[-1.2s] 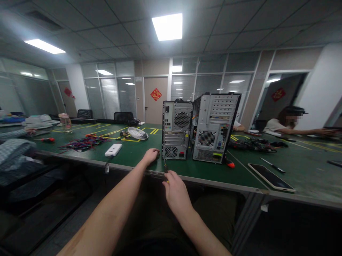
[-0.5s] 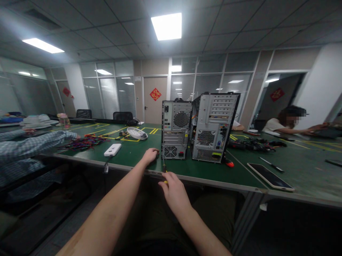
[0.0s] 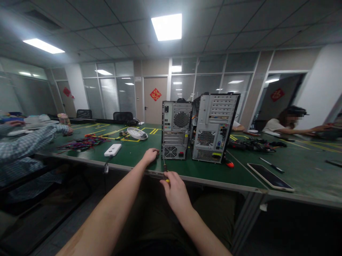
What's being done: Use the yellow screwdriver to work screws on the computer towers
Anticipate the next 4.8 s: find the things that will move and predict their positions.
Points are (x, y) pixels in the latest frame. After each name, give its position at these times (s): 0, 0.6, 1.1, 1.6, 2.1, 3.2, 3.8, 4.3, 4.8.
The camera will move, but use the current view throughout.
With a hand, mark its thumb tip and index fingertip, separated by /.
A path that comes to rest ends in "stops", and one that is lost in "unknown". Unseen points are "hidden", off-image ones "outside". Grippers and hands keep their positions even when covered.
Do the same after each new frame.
right hand: (163, 180)/(162, 175) (164, 179)/(163, 174) (165, 178)/(164, 174) (167, 178)/(165, 173) (168, 176)/(166, 173) (170, 174)/(168, 172) (168, 176)/(165, 171) (172, 182)/(171, 176) (169, 179)/(169, 175)

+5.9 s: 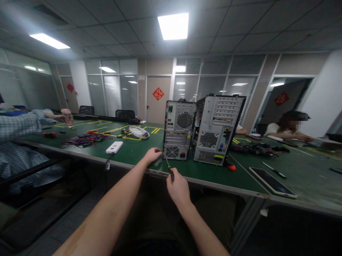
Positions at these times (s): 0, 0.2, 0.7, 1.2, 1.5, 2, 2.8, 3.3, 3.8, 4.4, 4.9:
right hand: (171, 175)/(169, 171) (170, 175)/(169, 170) (167, 171)/(167, 168) (168, 175)/(168, 170) (168, 175)/(167, 171) (168, 174)/(168, 171) (165, 172)/(164, 168) (166, 174)/(166, 171) (170, 177)/(166, 174) (167, 180)/(166, 175) (166, 180)/(165, 174)

